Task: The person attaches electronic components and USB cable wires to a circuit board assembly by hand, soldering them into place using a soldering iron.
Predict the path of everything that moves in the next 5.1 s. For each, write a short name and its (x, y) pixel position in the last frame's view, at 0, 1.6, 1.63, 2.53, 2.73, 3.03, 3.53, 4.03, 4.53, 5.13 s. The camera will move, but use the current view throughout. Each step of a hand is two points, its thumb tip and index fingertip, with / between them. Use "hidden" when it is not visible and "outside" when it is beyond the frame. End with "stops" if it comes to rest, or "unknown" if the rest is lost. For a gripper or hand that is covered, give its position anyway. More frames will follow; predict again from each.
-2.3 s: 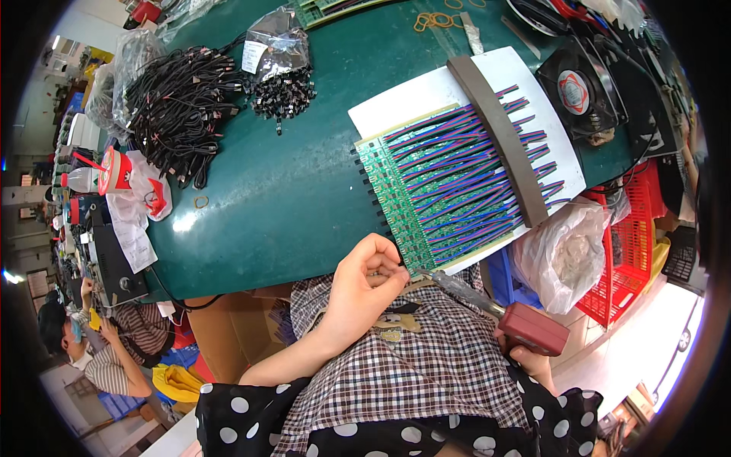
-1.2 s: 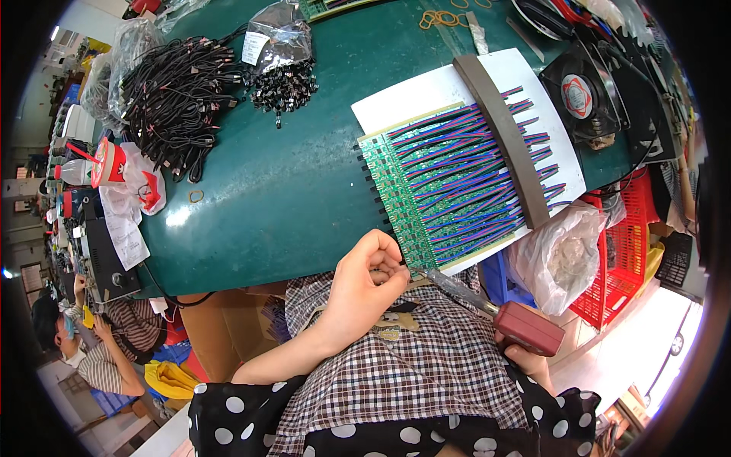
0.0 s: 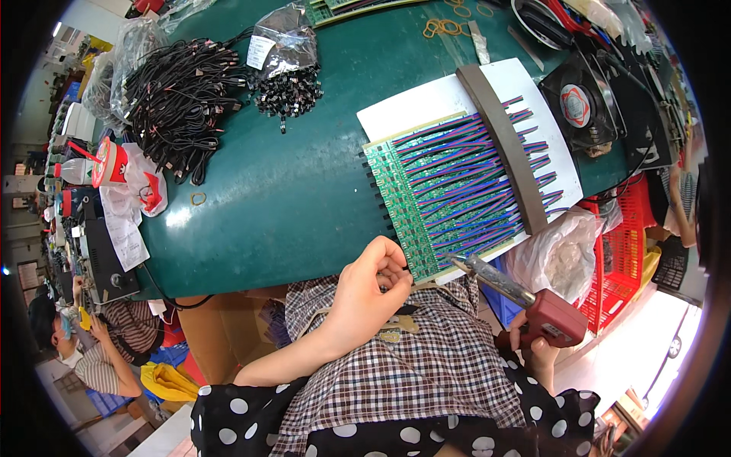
red soldering gun: (551, 316) (570, 254) (571, 258) (519, 248) (524, 251) (555, 229) (483, 216) (507, 214) (511, 234) (516, 269)
black bundled USB cable: hidden (165, 140) (166, 141) (368, 263) (358, 217) (341, 147) (369, 188) (382, 217) (369, 203) (357, 191)
black bundled USB cable: hidden (245, 146) (249, 150) (267, 179) stops
left hand: (410, 276)/(400, 264) (207, 129)/(204, 126) (216, 133)/(213, 129) (426, 305)/(444, 298) (413, 281)/(430, 270) (389, 238)/(397, 227) (413, 270)/(428, 271) (418, 276)/(428, 275) (390, 250)/(405, 232) (366, 192)/(376, 178)
right hand: (535, 348)/(524, 306) (562, 290)/(559, 244) (560, 292)/(556, 247) (467, 286)/(480, 254) (477, 288)/(487, 253) (493, 277)/(504, 231) (440, 272)/(452, 224) (464, 262)/(473, 219) (464, 268)/(488, 205) (483, 300)/(487, 251)

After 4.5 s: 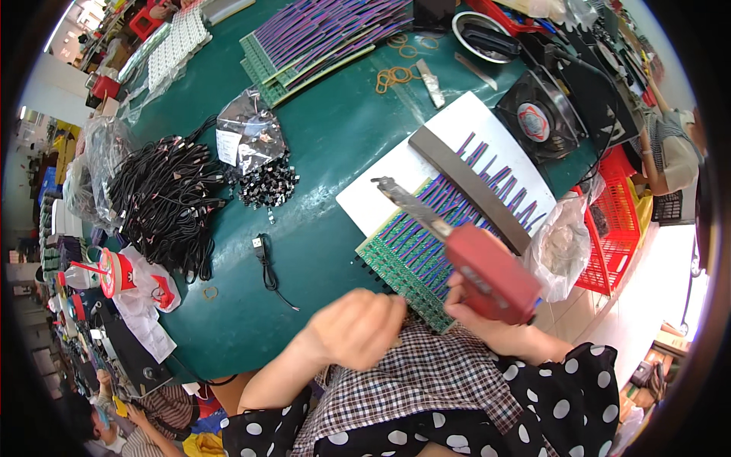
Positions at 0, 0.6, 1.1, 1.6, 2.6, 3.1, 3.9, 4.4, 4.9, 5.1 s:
red soldering gun: (488, 271) (502, 290) (498, 294) (502, 286) (507, 291) (523, 274) (529, 279) (514, 289) (503, 296) (502, 296)
black bundled USB cable: (362, 297) (350, 284) (350, 282) (351, 282) (344, 282) stops
black bundled USB cable: (267, 270) (267, 270) (267, 270) (267, 270) (267, 270) (267, 270) (319, 310) hidden hidden hidden
left hand: (389, 311)/(397, 298) (356, 263)/(361, 251) (354, 258)/(362, 250) (354, 257)/(362, 251) (357, 269)/(366, 254) (320, 260)/(319, 237) (339, 298)/(341, 289) (363, 263)/(369, 254) stops
right hand: (454, 308)/(463, 252) (478, 325)/(474, 280) (475, 330)/(479, 279) (489, 320)/(475, 284) (485, 328)/(478, 282) (509, 306)/(498, 270) (512, 315)/(503, 274) (498, 328)/(487, 279) (484, 328)/(479, 289) (489, 328)/(479, 290)

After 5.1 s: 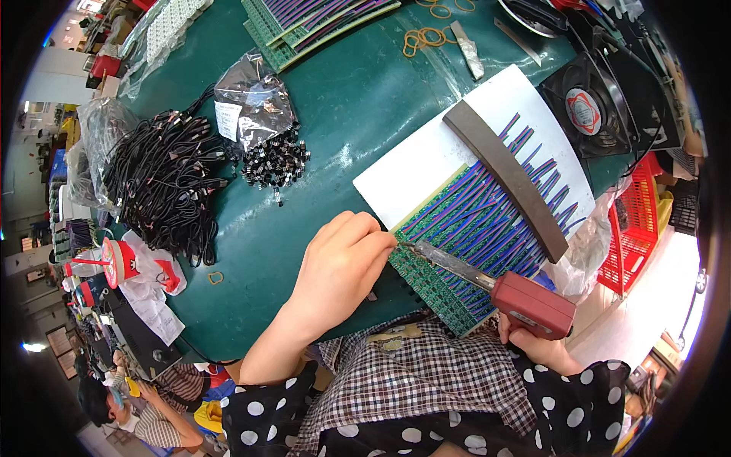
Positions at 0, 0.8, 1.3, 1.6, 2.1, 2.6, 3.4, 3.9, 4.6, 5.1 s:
right hand: (510, 338)/(504, 291) (505, 336)/(501, 292) (512, 337)/(512, 278) (517, 339)/(516, 275) (503, 340)/(501, 282) (502, 338)/(499, 281) (525, 344)/(515, 291) (511, 345)/(507, 288) (496, 345)/(501, 287) (518, 335)/(511, 290)

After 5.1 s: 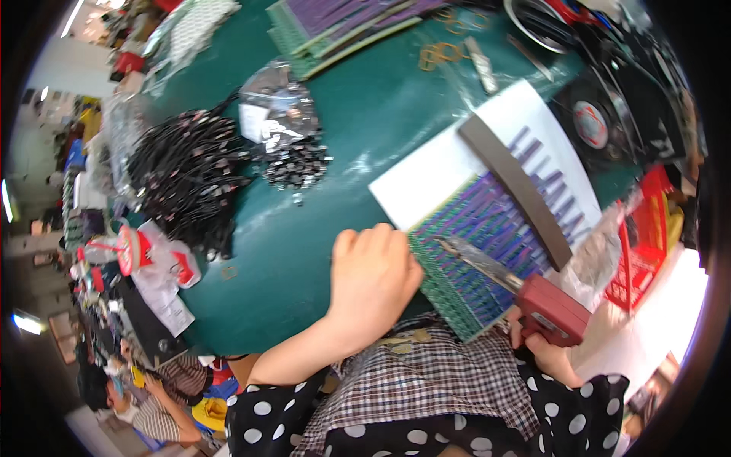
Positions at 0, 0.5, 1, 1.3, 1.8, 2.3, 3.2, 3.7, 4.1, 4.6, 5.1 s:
red soldering gun: (548, 307) (561, 298) (557, 302) (560, 303) (555, 309) (554, 310) (543, 316) (536, 323) (538, 322) (534, 321) (544, 319)
black bundled USB cable: hidden hidden (217, 188) (233, 218) (347, 289) (369, 278) (399, 272) stops
left hand: (409, 257)/(405, 257) (309, 208)/(300, 204) (240, 188)/(232, 185) (245, 203)/(240, 200) (363, 257)/(365, 251) (393, 269)/(391, 267) (414, 263)/(409, 263) unknown
right hand: (524, 344)/(520, 300) (544, 331)/(536, 293) (539, 335)/(534, 293) (542, 337)/(538, 289) (534, 346)/(529, 299) (533, 349)/(528, 300) (523, 349)/(517, 302) (504, 353)/(513, 307) (506, 353)/(510, 309) (505, 350)/(508, 302) (513, 350)/(518, 303)

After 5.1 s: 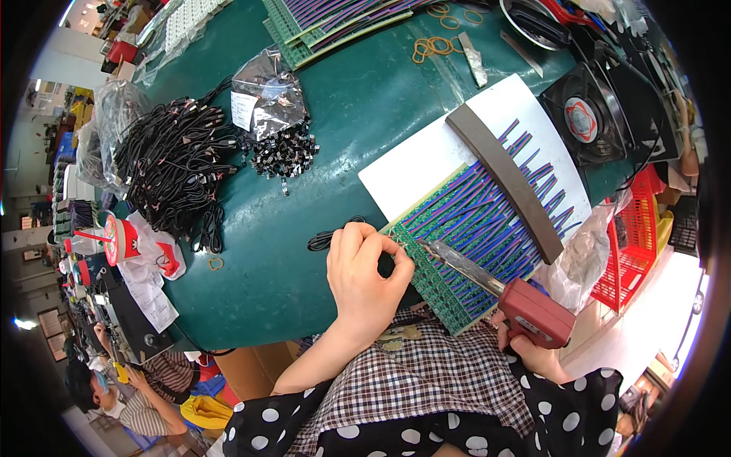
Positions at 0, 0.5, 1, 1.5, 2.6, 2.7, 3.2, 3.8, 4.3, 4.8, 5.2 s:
red soldering gun: (532, 311) (535, 311) (529, 317) (541, 313) (549, 302) (549, 300) (548, 308) (526, 291) (536, 298) (545, 306) (532, 318)
black bundled USB cable: (385, 265) (388, 272) (391, 270) (396, 265) (372, 302) stops
black bundled USB cable: hidden hidden hidden hidden (206, 176) (213, 207) (344, 279) (430, 322) (433, 324) (327, 267) (326, 268)
left hand: (394, 255)/(389, 256) (398, 258)/(399, 253) (397, 262)/(397, 256) (399, 260)/(398, 255) (216, 180)/(212, 178) (218, 194)/(214, 191) (373, 269)/(374, 267) (467, 326)/(464, 325) (468, 331)/(466, 328) (402, 262)/(395, 259) (403, 261)/(397, 257)
right hand: (501, 343)/(504, 295) (509, 343)/(509, 295) (499, 346)/(501, 304) (512, 348)/(514, 298) (525, 336)/(517, 301) (526, 338)/(517, 303) (517, 343)/(513, 298) (478, 335)/(498, 277) (479, 333)/(512, 264) (511, 333)/(509, 306) (500, 353)/(503, 306)

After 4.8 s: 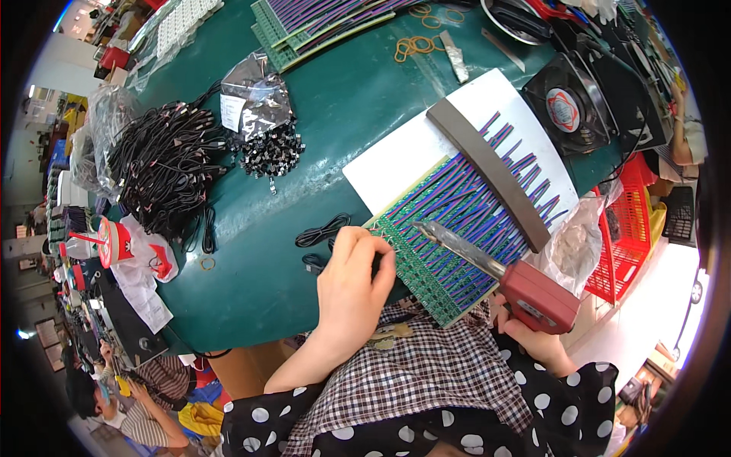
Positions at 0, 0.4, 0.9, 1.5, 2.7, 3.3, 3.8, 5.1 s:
red soldering gun: (535, 295) (522, 308) (514, 315) (528, 309) (529, 308) (542, 292) (542, 294) (517, 317)
black bundled USB cable: (315, 264) (315, 265) (316, 265) (313, 262) (315, 257) (334, 256) (334, 256) hidden
black bundled USB cable: hidden hidden hidden hidden hidden (202, 219) (196, 224) (312, 244)
left hand: (387, 255)/(380, 252) (389, 254)/(382, 250) (389, 254)/(382, 252) (385, 255)/(380, 250) (387, 256)/(382, 254) (212, 214)/(200, 215) (206, 206)/(203, 204) (376, 274)/(394, 259)
right hand: (501, 323)/(498, 297) (492, 344)/(492, 297) (485, 346)/(494, 293) (497, 339)/(495, 303) (496, 342)/(499, 292) (521, 326)/(517, 286) (519, 326)/(517, 290) (489, 348)/(496, 295)

